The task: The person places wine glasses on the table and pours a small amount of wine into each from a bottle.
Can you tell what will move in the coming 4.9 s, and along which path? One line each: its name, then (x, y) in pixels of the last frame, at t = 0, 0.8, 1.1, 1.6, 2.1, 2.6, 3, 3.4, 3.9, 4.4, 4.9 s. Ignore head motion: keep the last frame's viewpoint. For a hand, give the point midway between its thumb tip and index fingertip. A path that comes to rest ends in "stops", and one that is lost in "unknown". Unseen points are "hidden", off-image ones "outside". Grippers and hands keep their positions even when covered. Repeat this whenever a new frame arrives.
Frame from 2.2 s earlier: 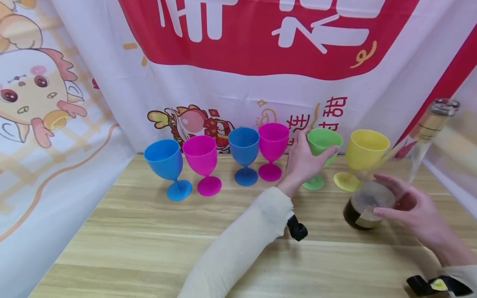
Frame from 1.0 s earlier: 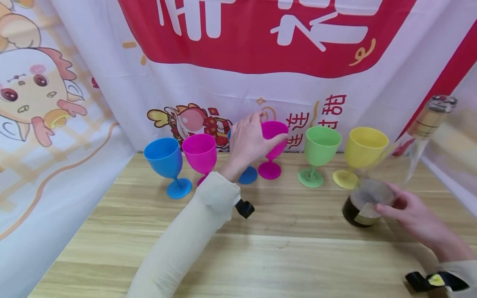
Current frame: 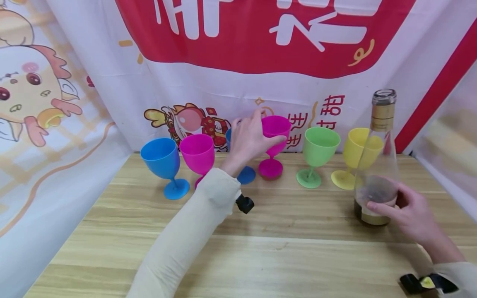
pink plastic goblet: (275, 143) (282, 149) (283, 162) (282, 178) (284, 183) stops
left hand: (271, 123) (279, 128) (280, 140) (277, 159) (278, 166) stops
right hand: (367, 191) (379, 189) (381, 186) (395, 179) (404, 175) (410, 173) (412, 172) (414, 172) (416, 170) stops

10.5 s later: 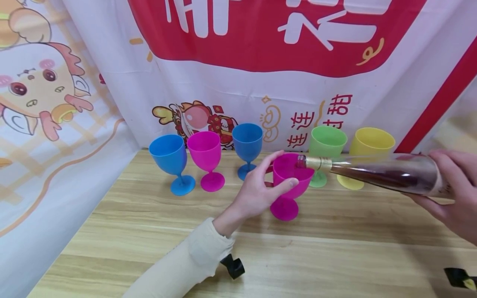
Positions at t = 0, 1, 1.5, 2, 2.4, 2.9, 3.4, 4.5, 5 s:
clear glass wine bottle: (382, 171) (363, 175) (362, 171) (358, 167) (355, 166) (348, 171) (347, 172) (344, 175) (343, 175)
pink plastic goblet: (291, 182) (293, 181) (290, 169) (292, 159) (292, 154) (291, 151) stops
left hand: (286, 164) (287, 162) (284, 151) (286, 141) (286, 137) (285, 131) (278, 128) (246, 127) (243, 127)
right hand: (417, 172) (374, 186) (365, 188) (353, 191) (349, 189) (345, 192) (344, 194) stops

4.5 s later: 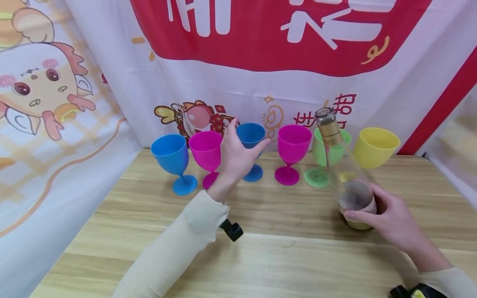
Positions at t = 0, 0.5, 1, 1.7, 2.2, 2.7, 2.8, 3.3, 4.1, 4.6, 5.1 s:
clear glass wine bottle: (347, 176) (347, 176) (347, 176) (346, 176) (344, 175) (346, 175) (346, 175) (346, 174) (358, 171) (355, 175) (358, 175)
blue plastic goblet: (251, 149) (251, 149) (252, 148) (252, 153) (255, 162) (262, 173) (265, 174) (270, 178) stops
left hand: (248, 127) (245, 127) (247, 129) (247, 134) (251, 142) (260, 152) (262, 154) (266, 159) stops
right hand: (345, 197) (345, 196) (344, 196) (344, 196) (343, 195) (344, 195) (343, 195) (344, 195) (367, 187) (371, 184) (377, 181)

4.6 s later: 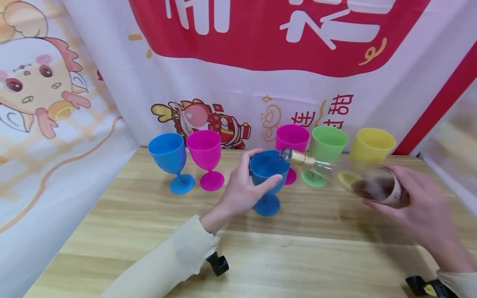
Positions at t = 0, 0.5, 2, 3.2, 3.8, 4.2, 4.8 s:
clear glass wine bottle: (352, 175) (355, 176) (362, 171) stops
right hand: (367, 184) (374, 181) (392, 174) (398, 171) (401, 170) stops

